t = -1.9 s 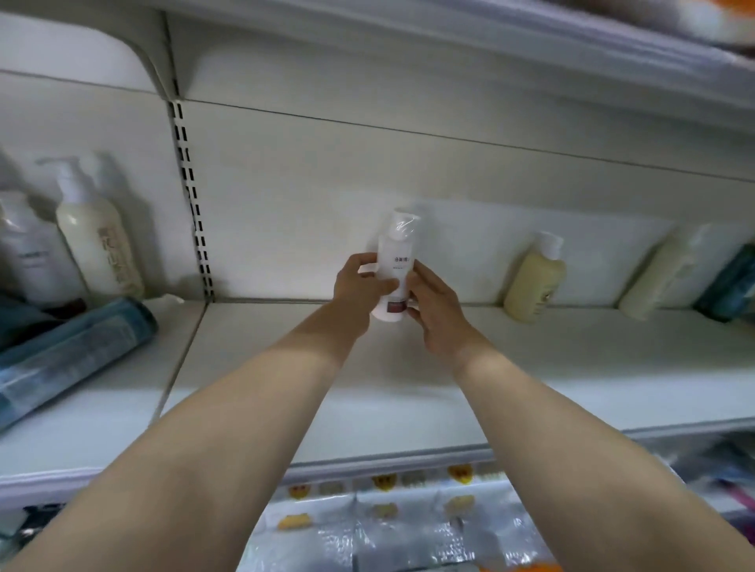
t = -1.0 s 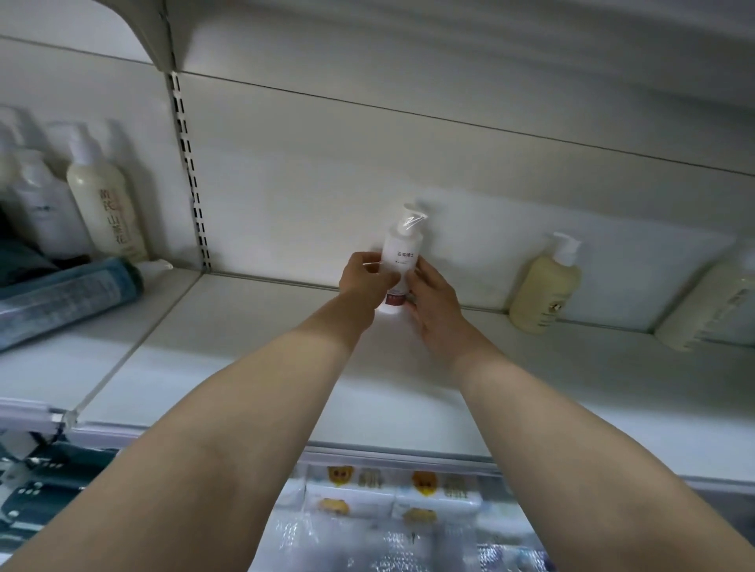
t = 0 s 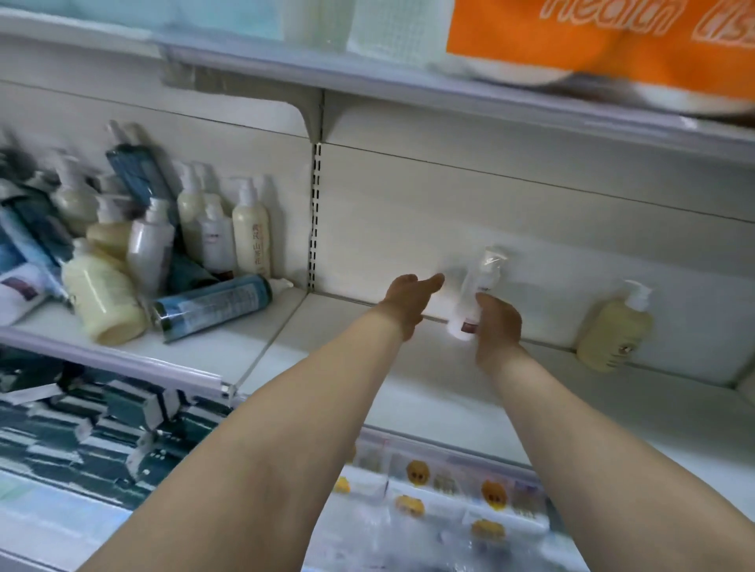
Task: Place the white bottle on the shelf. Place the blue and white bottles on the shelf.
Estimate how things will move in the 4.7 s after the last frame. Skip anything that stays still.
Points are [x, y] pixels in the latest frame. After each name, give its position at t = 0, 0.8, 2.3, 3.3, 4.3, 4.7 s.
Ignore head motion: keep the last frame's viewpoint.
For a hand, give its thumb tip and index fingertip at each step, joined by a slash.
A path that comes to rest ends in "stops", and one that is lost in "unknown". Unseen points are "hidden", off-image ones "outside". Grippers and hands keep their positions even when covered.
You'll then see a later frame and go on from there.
left hand: [442, 274]/[418, 281] outside outside outside outside outside
right hand: [474, 299]/[467, 302] [40, 243]/[63, 251] outside outside outside outside

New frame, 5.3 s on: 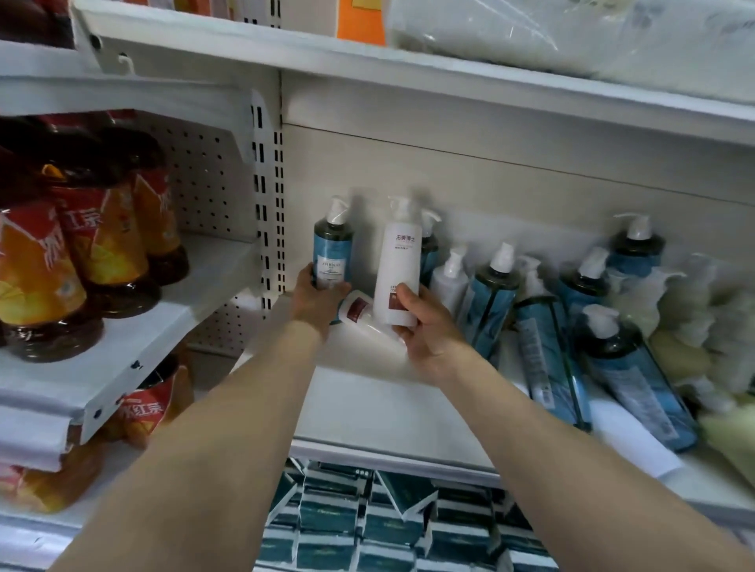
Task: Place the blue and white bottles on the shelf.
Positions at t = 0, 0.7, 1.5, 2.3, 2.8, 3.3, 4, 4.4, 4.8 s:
white pump bottle with maroon label: [399, 265] [440, 287] outside outside outside outside outside outside outside
blue pump bottle: [332, 257] [323, 287] outside outside outside outside outside outside outside
left hand: [349, 286]/[323, 266] [359, 309]/[311, 296] outside outside outside outside outside outside outside
right hand: [395, 288]/[394, 279] [431, 316]/[427, 302] outside outside outside outside outside outside outside

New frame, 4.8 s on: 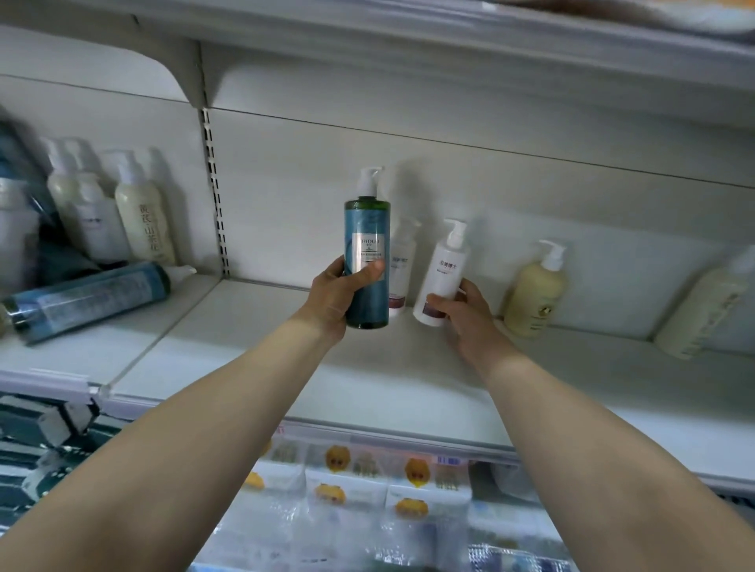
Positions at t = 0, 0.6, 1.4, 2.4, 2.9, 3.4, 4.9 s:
blue pump bottle: [367, 255] [366, 269] [469, 285] [696, 358] outside outside outside
left hand: [384, 268]/[374, 257] [386, 278]/[371, 263] [461, 289]/[441, 282] [658, 369]/[624, 340] outside outside outside/[753, 333]
right hand: [426, 300]/[444, 279] [426, 304]/[445, 278] [446, 311]/[449, 292] [647, 400]/[665, 349] outside outside outside

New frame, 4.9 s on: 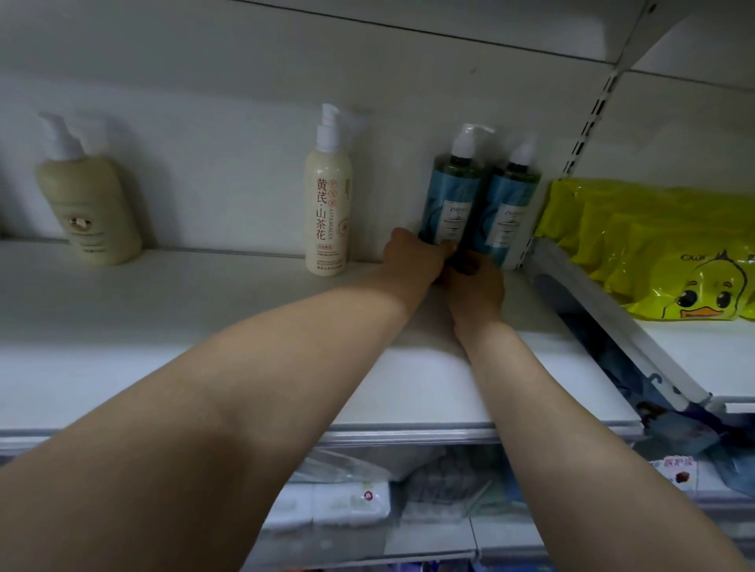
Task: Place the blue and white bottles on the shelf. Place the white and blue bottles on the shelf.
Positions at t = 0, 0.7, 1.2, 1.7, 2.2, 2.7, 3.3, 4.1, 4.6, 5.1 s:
blue pump bottle: [449, 206] [357, 229] hidden hidden hidden hidden hidden hidden hidden hidden
left hand: [460, 243]/[415, 235] [53, 236]/[74, 247] unknown
right hand: [444, 263]/[453, 252] [126, 242]/[177, 235] unknown

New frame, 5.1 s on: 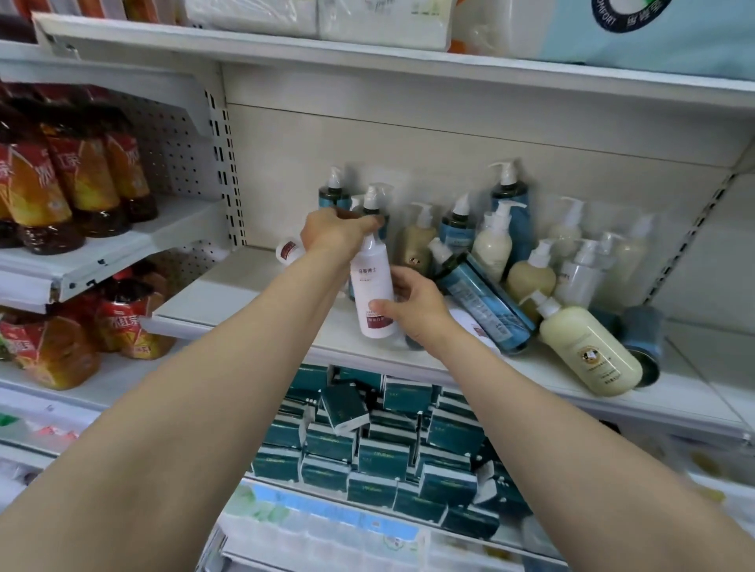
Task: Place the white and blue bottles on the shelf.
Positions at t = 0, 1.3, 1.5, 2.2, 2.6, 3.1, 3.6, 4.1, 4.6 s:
white pump bottle with maroon label: [372, 283] [333, 239] [319, 237] [308, 253] [303, 250] [309, 242] [379, 248] [692, 334] outside
blue pump bottle: [374, 222] [374, 222] [374, 222] [369, 250] [359, 251] [371, 262] [442, 261] [700, 342] outside
left hand: [382, 217]/[362, 220] [346, 260]/[349, 253] [335, 262]/[334, 251] [324, 277]/[323, 263] [321, 274]/[319, 261] [326, 268]/[327, 253] [390, 275]/[384, 251] [643, 351]/[615, 314] outside
right hand: [369, 305]/[383, 273] [359, 244]/[352, 256] [356, 251]/[360, 252] [354, 252]/[378, 245] [337, 259]/[360, 250] [350, 259]/[377, 261] [429, 250]/[448, 254] [732, 326]/[691, 328] outside

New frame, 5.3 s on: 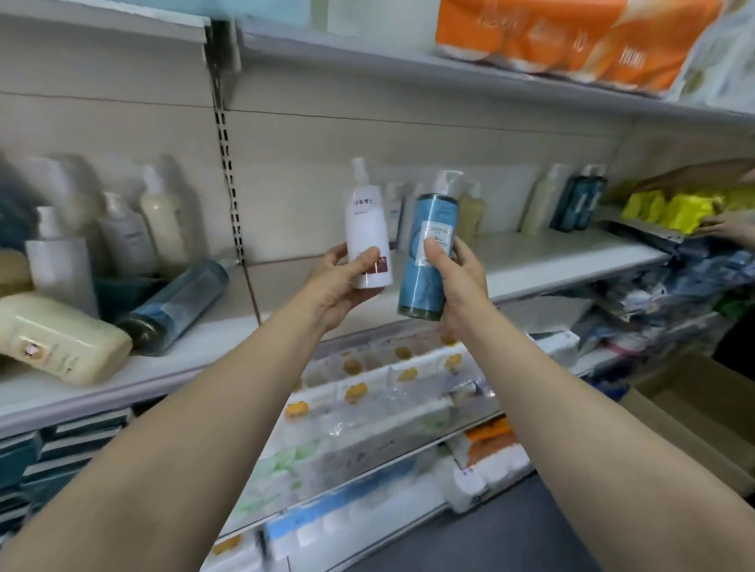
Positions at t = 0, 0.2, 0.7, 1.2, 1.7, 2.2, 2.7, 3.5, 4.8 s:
white pump bottle with maroon label: [367, 228] [384, 218] [443, 213] [482, 210] [479, 197] [484, 194] [514, 192] [556, 198] [549, 194]
blue pump bottle: [428, 250] [441, 236] [506, 222] [546, 219] [538, 206] [543, 202] [570, 195] [606, 202] [594, 199]
left hand: [378, 254]/[359, 248] [394, 241]/[377, 241] [459, 232]/[434, 233] [497, 228]/[473, 229] [490, 213]/[473, 214] [494, 210]/[477, 210] [528, 207]/[505, 208] [567, 213]/[547, 210] [561, 207]/[540, 204]
right hand: [422, 242]/[431, 235] [434, 232]/[442, 224] [489, 220]/[491, 213] [519, 222]/[517, 216] [515, 210]/[518, 203] [519, 206]/[523, 199] [539, 200]/[541, 192] [577, 205]/[574, 196] [569, 206]/[566, 195]

